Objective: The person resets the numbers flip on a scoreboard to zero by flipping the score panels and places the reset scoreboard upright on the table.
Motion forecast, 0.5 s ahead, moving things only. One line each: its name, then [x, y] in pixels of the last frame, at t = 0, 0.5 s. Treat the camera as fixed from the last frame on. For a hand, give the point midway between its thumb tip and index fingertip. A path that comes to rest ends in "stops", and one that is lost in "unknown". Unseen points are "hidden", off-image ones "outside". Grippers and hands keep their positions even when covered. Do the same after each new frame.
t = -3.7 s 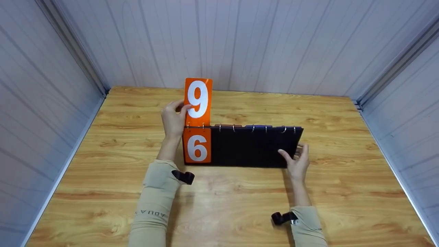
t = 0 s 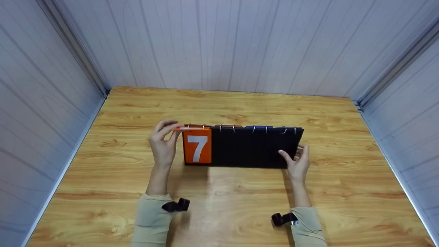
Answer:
orange number 6 card: [193, 128] [197, 106]
left hand: [180, 125] [185, 104]

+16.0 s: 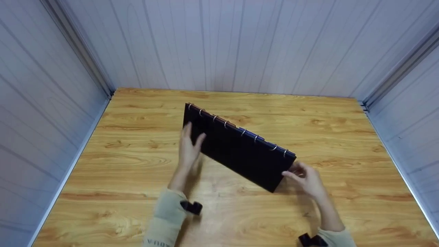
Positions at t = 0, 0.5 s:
left hand: [195, 127] [224, 144]
right hand: [284, 170] [284, 161]

